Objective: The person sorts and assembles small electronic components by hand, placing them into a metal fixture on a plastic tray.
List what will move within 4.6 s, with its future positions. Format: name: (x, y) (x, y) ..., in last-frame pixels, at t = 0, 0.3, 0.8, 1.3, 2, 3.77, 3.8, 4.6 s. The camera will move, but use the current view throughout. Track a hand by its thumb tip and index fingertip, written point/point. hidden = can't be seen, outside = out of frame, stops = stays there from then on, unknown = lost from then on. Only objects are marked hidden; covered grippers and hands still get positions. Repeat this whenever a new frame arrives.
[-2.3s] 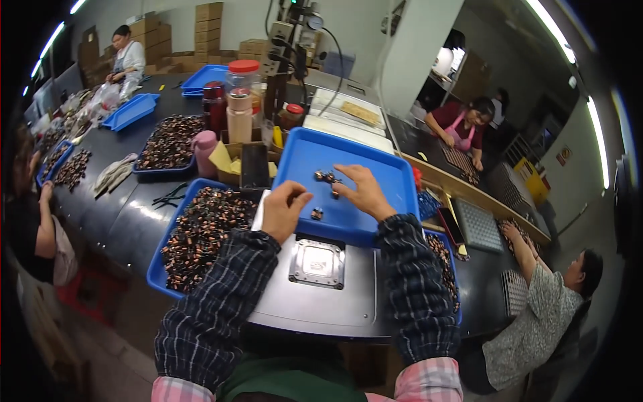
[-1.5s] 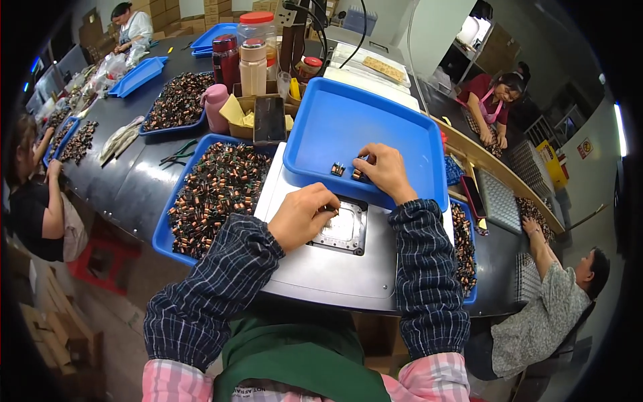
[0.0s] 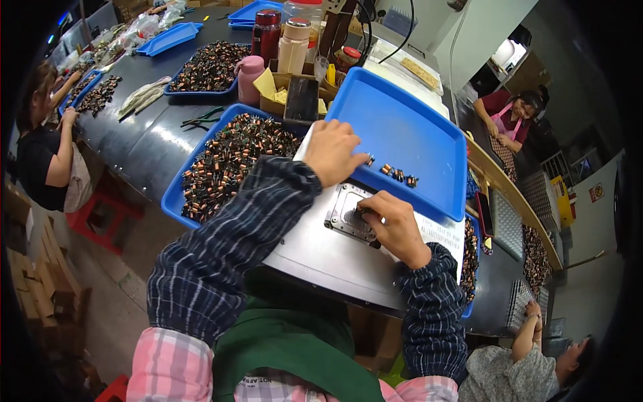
small copper coil component: (370, 161) (366, 163) (359, 167) (370, 209) hidden hidden hidden hidden
small copper coil component: (386, 169) (386, 169) (386, 169) (386, 169) (386, 169) (376, 160) (371, 165) hidden
small copper coil component: (412, 181) (412, 181) (412, 181) (432, 174) (421, 176) hidden hidden hidden
left hand: (362, 157)/(355, 147) (375, 157)/(373, 154) (368, 171)/(371, 161) (374, 207)/(382, 201) (373, 213)/(385, 211) (396, 155)/(398, 149) (392, 161)/(394, 154) (383, 206)/(390, 204)
right hand: (369, 215)/(364, 204) (368, 214)/(362, 202) (426, 168)/(426, 166) (424, 174)/(432, 172) (433, 176)/(425, 168) (411, 170)/(420, 170) (413, 170)/(420, 169) (414, 181)/(409, 173)

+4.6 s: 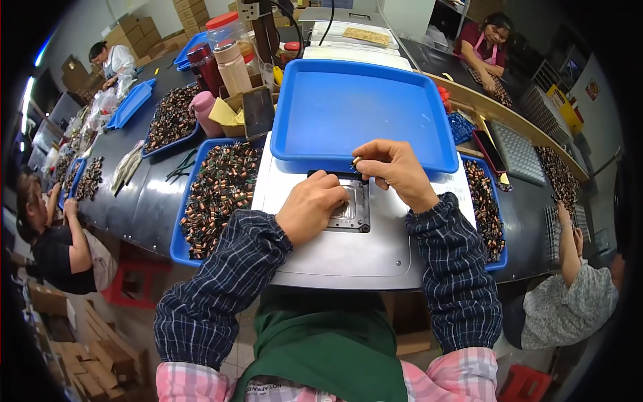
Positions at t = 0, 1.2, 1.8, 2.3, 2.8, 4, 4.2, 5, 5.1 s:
blue plastic parts tray: (483, 211) (483, 211) (483, 211) (483, 211) (488, 211) (493, 213) (500, 232) (524, 243) (529, 243)
left hand: (338, 202)/(345, 198) (211, 294)/(203, 276) (490, 352)/(474, 363) (554, 286)/(547, 297) unknown
right hand: (359, 166)/(354, 157) (503, 222)/(494, 206) (512, 229)/(512, 224) (517, 206)/(519, 201) (489, 253)/(498, 247) (476, 259)/(490, 257) (481, 282)/(495, 277) (503, 279)/(515, 280) (508, 275)/(519, 276)

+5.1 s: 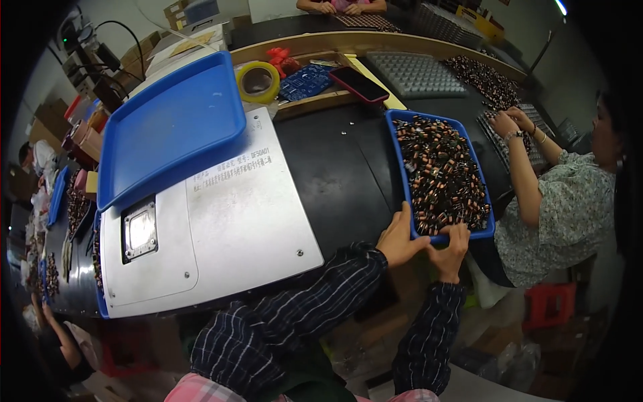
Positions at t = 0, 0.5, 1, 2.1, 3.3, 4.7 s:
blue plastic parts tray: (440, 174) (458, 162) (450, 160) stops
left hand: (425, 242)/(403, 203) (302, 362)/(312, 345) (223, 358)/(228, 344) (97, 297)/(90, 284) (106, 259)/(98, 245) (64, 259)/(64, 245)
right hand: (419, 237)/(443, 232) (452, 230)/(470, 219) (347, 317)/(354, 312) (193, 333)/(196, 328) (196, 327)/(198, 322) (197, 329)/(198, 324)

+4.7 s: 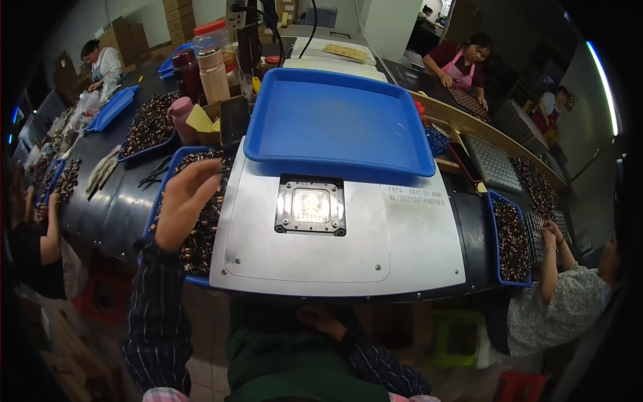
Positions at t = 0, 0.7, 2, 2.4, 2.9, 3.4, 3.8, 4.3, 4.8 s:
empty blue plastic tray: (340, 123) (339, 126) (99, 238) (83, 196) (81, 186) stops
green-handled pliers: (155, 174) (155, 174) (155, 174) (155, 174) (155, 174) (153, 174) (129, 182) (154, 140) (198, 113)
left hand: (215, 180)/(219, 163) (247, 156)/(239, 159) (86, 294)/(90, 294) (73, 236)/(77, 235) (107, 220)/(104, 215) (138, 181)/(134, 175) (125, 177)/(126, 183) (154, 135)/(153, 138) (193, 117)/(190, 115)
right hand: (298, 317)/(296, 312) (299, 318)/(296, 316) (278, 326)/(277, 323) (271, 328)/(272, 325) (270, 319)/(272, 317) unknown

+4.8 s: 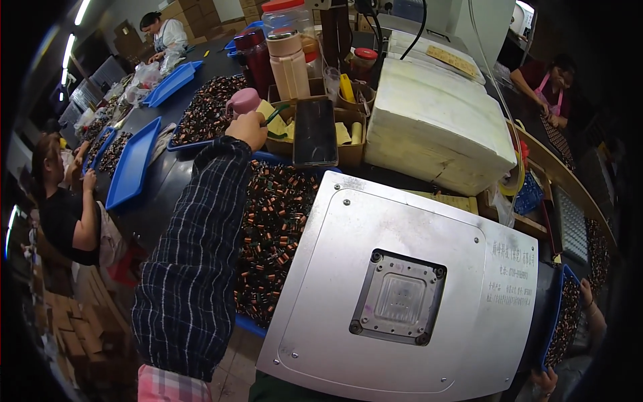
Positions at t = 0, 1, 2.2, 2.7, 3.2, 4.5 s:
blue tray heaped with copper coils: (276, 241) (276, 241) (276, 241) (276, 241) (276, 241) (243, 284)
darker blue tray of copper coils: (208, 112) (208, 112) (200, 121) (187, 145) (173, 172) (173, 172)
left hand: (265, 128)/(261, 124) (182, 171)/(183, 172) (177, 150)/(181, 149) (156, 181)/(159, 185) (142, 247)/(148, 241) (167, 339)/(171, 319)

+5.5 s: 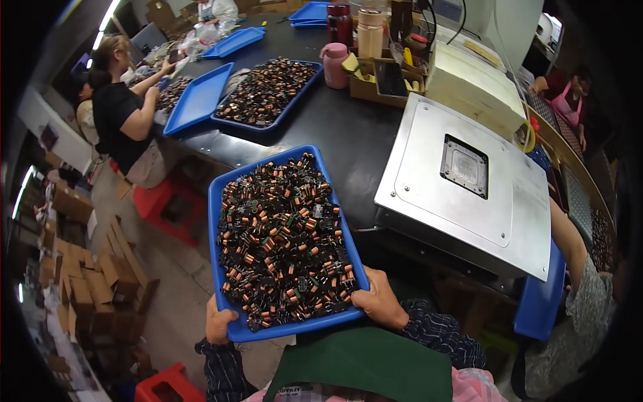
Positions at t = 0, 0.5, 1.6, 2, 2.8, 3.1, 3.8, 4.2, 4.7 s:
blue plastic parts tray: (541, 293) (541, 293) (541, 293) (541, 293) (541, 293) (524, 231) (556, 236) (563, 236) (555, 225)
blue tray heaped with copper coils: (284, 241) (262, 269) (616, 176) (606, 195) (606, 162) (594, 143) stops
left hand: (234, 315)/(235, 283) (229, 307)/(232, 284) (577, 213)/(583, 202) (567, 222)/(571, 216) (570, 210)/(564, 193) (541, 247)/(550, 233) (485, 247)/(498, 244) (379, 174)/(395, 168) (279, 103)/(281, 104)
right hand: (353, 296)/(338, 276) (301, 312)/(296, 297) (597, 304)/(597, 299) (584, 298)/(586, 290) (589, 269)/(588, 264) (590, 271)/(588, 264) (564, 257)/(560, 254) (551, 231)/(546, 233) (548, 217)/(542, 222)

